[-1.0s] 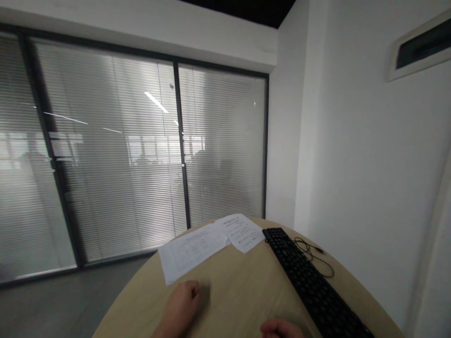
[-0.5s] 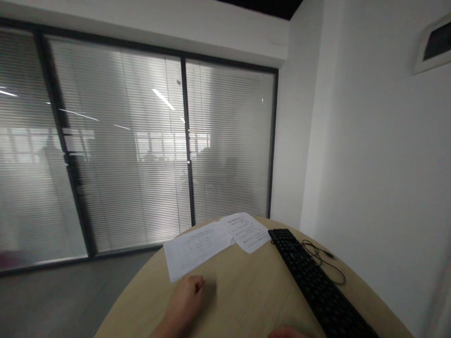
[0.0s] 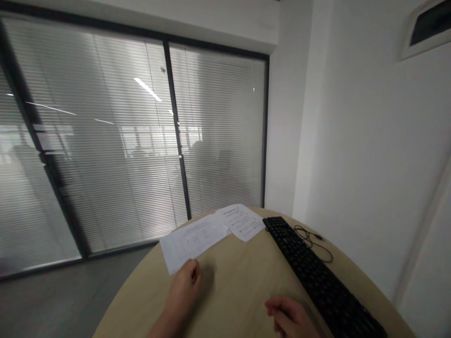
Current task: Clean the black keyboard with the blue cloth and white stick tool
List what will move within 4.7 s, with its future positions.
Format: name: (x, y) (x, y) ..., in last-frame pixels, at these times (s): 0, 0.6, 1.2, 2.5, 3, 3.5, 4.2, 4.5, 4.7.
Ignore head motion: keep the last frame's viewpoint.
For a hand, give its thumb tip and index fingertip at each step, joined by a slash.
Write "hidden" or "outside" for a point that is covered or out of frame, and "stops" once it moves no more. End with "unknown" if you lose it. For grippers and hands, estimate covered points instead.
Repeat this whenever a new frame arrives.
left hand: (197, 276)/(196, 280) (198, 287)/(199, 286) (202, 277)/(206, 276) (204, 271)/(209, 271) stops

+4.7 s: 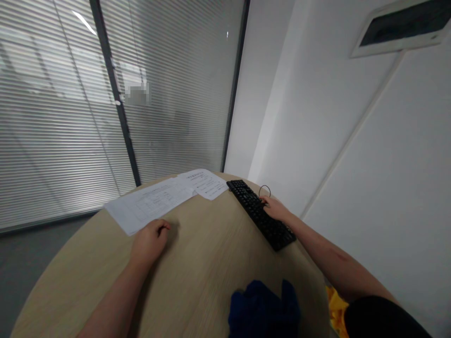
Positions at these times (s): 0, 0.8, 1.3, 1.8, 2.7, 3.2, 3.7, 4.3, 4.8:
black wired keyboard: (256, 209) (255, 208) (260, 201) (261, 199) (201, 219) (141, 239) (133, 248) (133, 244) (136, 246)
left hand: (165, 229)/(169, 229) (167, 230)/(172, 229) (166, 229)/(172, 229) (166, 232)/(174, 231) (163, 277)/(166, 262) (127, 297)/(126, 282) (91, 307)/(92, 294) (74, 307)/(66, 298) (132, 311)/(141, 288)
right hand: (263, 207)/(258, 200) (254, 221)/(253, 202) (258, 208)/(258, 198) (264, 205)/(263, 198) unknown

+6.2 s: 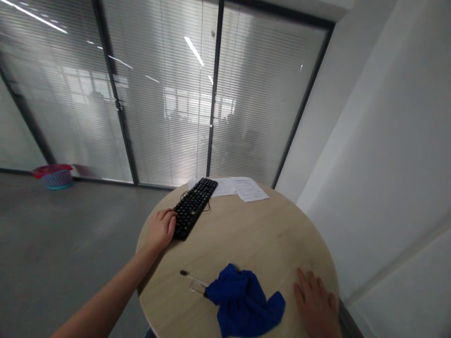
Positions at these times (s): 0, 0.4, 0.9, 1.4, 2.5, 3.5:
left hand: (174, 217)/(177, 216) (177, 217)/(179, 216) (181, 217)/(182, 216) (181, 219)/(183, 215) (192, 209)/(190, 203) (225, 232)/(228, 226)

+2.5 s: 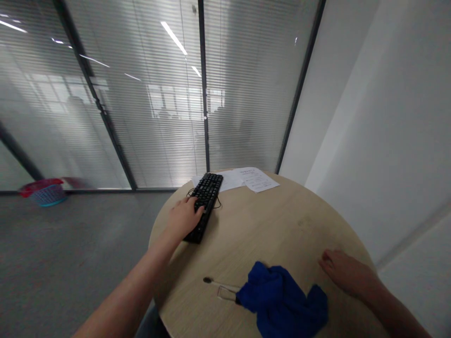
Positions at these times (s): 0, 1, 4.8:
left hand: (203, 206)/(200, 200) (242, 227)/(244, 219) unknown
right hand: (319, 259)/(322, 264) (274, 217)/(273, 222) unknown

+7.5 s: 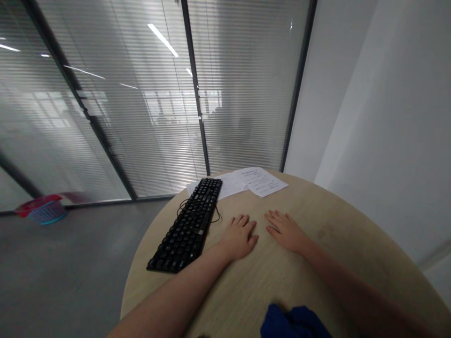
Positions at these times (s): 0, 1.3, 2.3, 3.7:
left hand: (257, 238)/(256, 223) (249, 219)/(251, 218) (258, 236)/(257, 216) (200, 211)/(189, 214)
right hand: (268, 228)/(265, 216) (277, 214)/(271, 216) (280, 212)/(275, 214) (278, 217)/(271, 213)

